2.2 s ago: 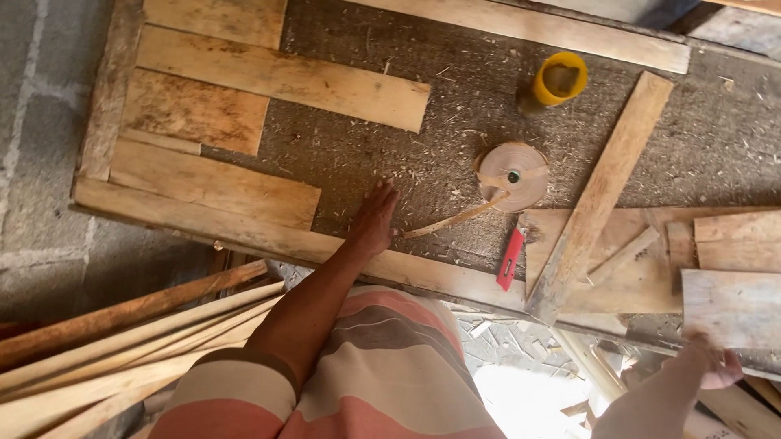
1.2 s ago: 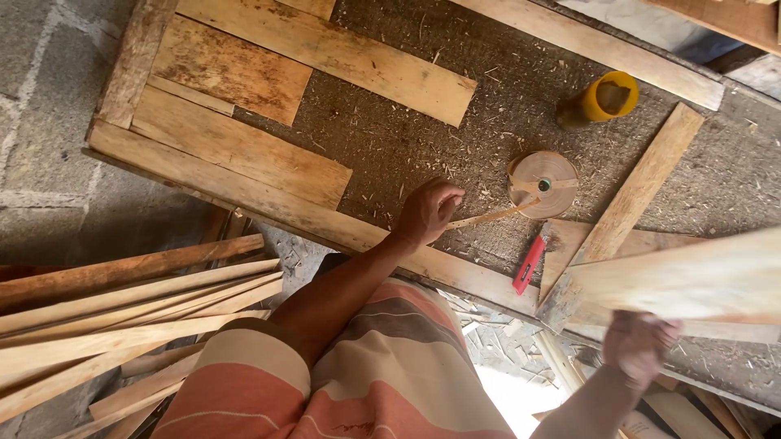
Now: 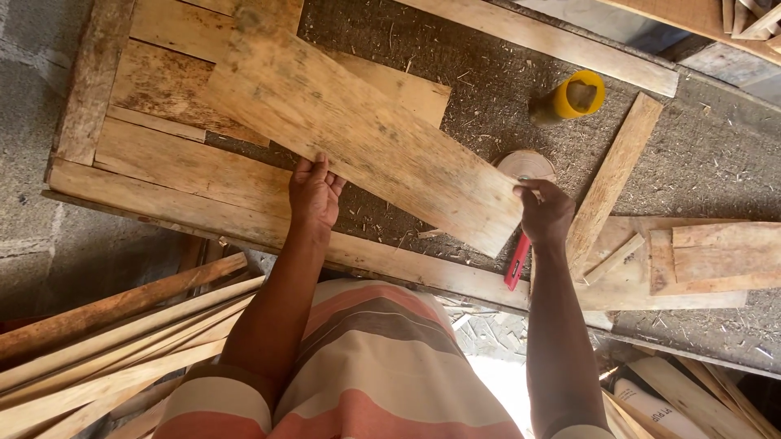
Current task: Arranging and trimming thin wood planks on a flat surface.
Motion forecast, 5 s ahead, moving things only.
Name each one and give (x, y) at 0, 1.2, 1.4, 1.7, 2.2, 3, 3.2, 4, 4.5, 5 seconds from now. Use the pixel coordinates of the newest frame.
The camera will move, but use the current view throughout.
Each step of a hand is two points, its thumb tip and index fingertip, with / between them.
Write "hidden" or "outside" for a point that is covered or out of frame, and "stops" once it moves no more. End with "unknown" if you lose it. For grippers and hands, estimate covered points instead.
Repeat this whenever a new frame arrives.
wide thin wood plank: (360, 140) (406, 176) (411, 173) (412, 173) (414, 172) (365, 136) (320, 118) (342, 149) (398, 157) (435, 117)
yellow plastic cup: (572, 98) (572, 98) (572, 98) (572, 98) (572, 98) (572, 98) (572, 98) (691, 176) (689, 190) (709, 191)
left hand: (322, 154)/(323, 149) (343, 185)/(349, 187) (350, 186)/(354, 185) (353, 186)/(356, 185) (353, 187)/(358, 188) (297, 158)/(298, 159) (259, 156)/(262, 161) (285, 187)/(288, 190) (342, 179)/(345, 186) (370, 120)/(378, 121)
right hand: (524, 189)/(521, 186) (528, 213)/(541, 199) (534, 210)/(546, 196) (534, 207)/(548, 192) (535, 205)/(548, 189) (563, 149)/(607, 134) (563, 118)/(642, 84) (674, 167)/(735, 170) (680, 192)/(734, 191) (680, 178)/(706, 170)

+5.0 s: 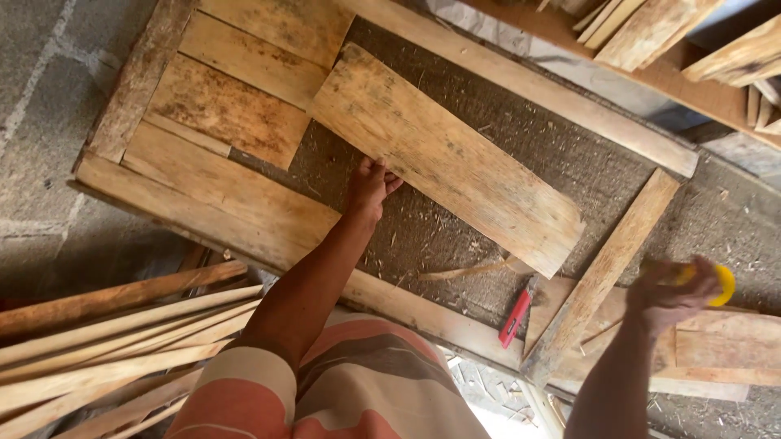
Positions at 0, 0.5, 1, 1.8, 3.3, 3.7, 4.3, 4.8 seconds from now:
wide thin wood plank: (445, 161) (457, 127) (487, 110) (482, 115) (459, 109) (454, 104) stops
yellow plastic cup: (700, 283) (643, 251) stops
left hand: (382, 156)/(390, 158) (394, 112)/(401, 116) (403, 113)/(405, 115) (371, 113)/(354, 87) (361, 113)/(346, 86) (301, 109)/(279, 92) (299, 114)/(281, 98) (300, 114)/(281, 98)
right hand: (673, 261)/(699, 258) (583, 209)/(586, 208) (594, 194)/(596, 189) (594, 178)/(595, 174) (570, 172)/(592, 169) (482, 181)/(478, 182) (449, 187)/(452, 189) (448, 188)/(453, 191)

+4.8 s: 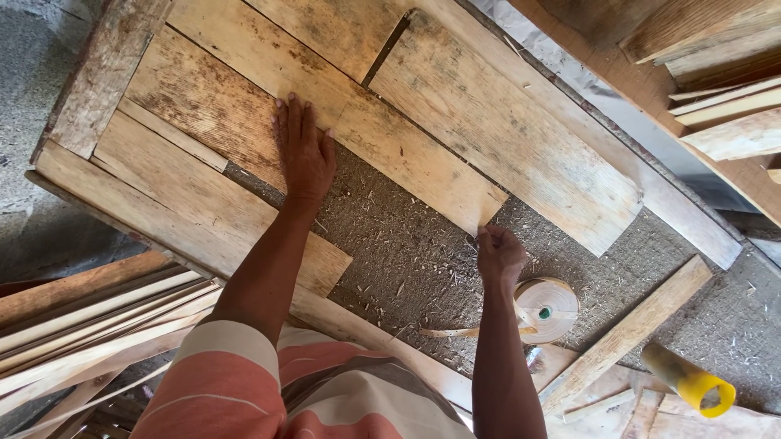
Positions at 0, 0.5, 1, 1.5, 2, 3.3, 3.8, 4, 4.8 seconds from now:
left hand: (328, 127)/(306, 101) (397, 136)/(390, 100) (411, 152)/(406, 116) stops
right hand: (484, 230)/(487, 232) (526, 222)/(580, 167) (529, 225)/(574, 143) (532, 222)/(568, 144) (534, 222)/(565, 147) (529, 219)/(560, 145) stops

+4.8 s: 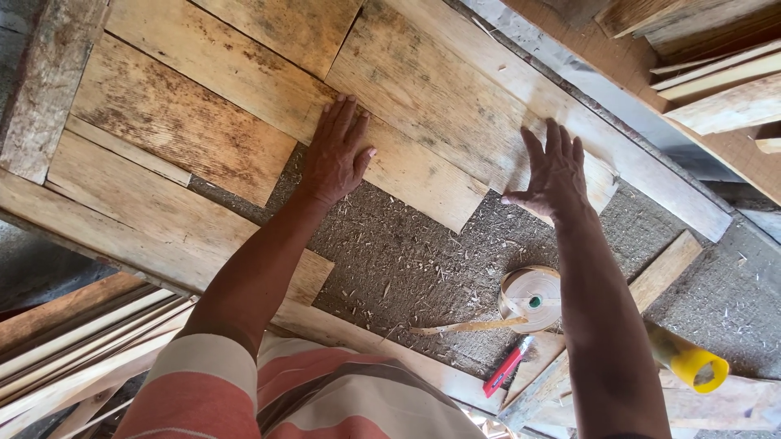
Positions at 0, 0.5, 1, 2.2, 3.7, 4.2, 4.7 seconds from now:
wide thin wood plank: (470, 115) (470, 109) (468, 109) (494, 110) (449, 81) (422, 66) (419, 64)
left hand: (375, 145)/(363, 107) (375, 142)/(365, 102) (374, 143)/(365, 100) (375, 141)/(356, 105) (373, 131)/(332, 78) (352, 83)/(305, 47) (351, 87)/(309, 52)
right hand: (499, 205)/(525, 125) (499, 204)/(526, 121) (500, 204)/(524, 122) (519, 207)/(561, 120) (478, 174)/(517, 84) (452, 155)/(484, 59) (452, 152)/(482, 56)

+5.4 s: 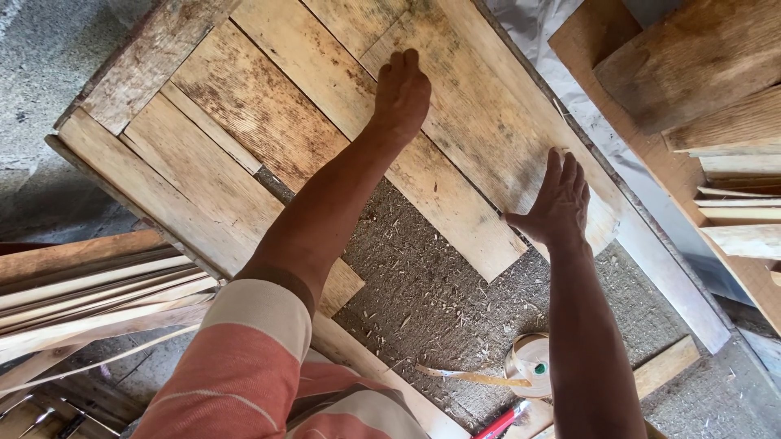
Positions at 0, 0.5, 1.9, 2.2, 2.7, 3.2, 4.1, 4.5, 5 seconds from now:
wide thin wood plank: (488, 130) (478, 134) (475, 143) stops
red utility knife: (499, 423) (499, 423) (499, 423) (503, 432) outside (471, 112) outside stops
left hand: (408, 92)/(406, 92) (413, 90)/(414, 59) (412, 112)/(410, 48) (415, 102)/(407, 51) (415, 108)/(418, 41) (403, 114)/(398, 20) (392, 98)/(385, 10) (390, 96)/(386, 7) (391, 94)/(386, 3)
right hand: (503, 220)/(558, 149) (503, 228)/(560, 177) (516, 403)/(542, 402) (502, 416)/(518, 422) (525, 430)/(532, 436) (479, 139)/(488, 125) (419, 19)/(422, 12) stops

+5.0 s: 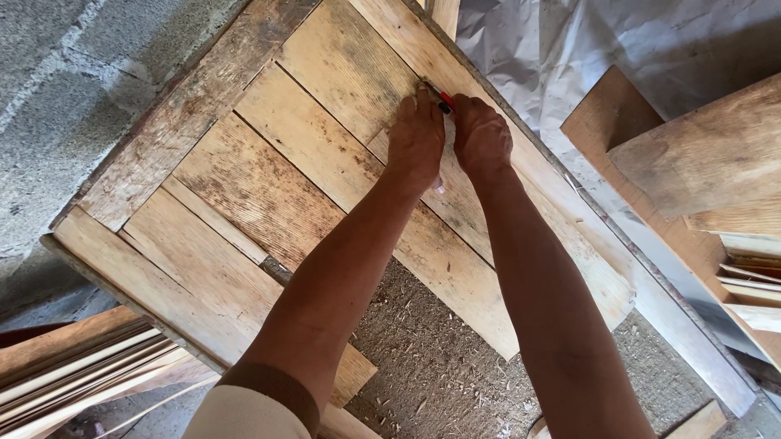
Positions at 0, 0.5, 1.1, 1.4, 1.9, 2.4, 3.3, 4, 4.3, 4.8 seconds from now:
wide thin wood plank: (503, 215) (503, 215) (503, 215) (503, 215) (511, 215) (576, 226) (458, 370) (448, 375) stops
red utility knife: (445, 101) (449, 98) (499, 120) (534, 158) (541, 165) outside outside (603, 387) (595, 378) (598, 379)
left hand: (427, 182)/(425, 98) (434, 191)/(418, 104) (442, 155)/(409, 88) (439, 175)/(409, 123) (451, 192)/(416, 133) (482, 267)/(450, 217) (426, 434)/(428, 401) outside/(451, 408) stops
right hand: (458, 116)/(457, 105) (463, 119)/(460, 106) (489, 139)/(499, 125) (522, 171)/(528, 157) (528, 174)/(542, 176) (686, 266)/(696, 271) (546, 406)/(541, 411) (577, 372)/(589, 354) (572, 367)/(582, 348) (575, 369)/(582, 348)

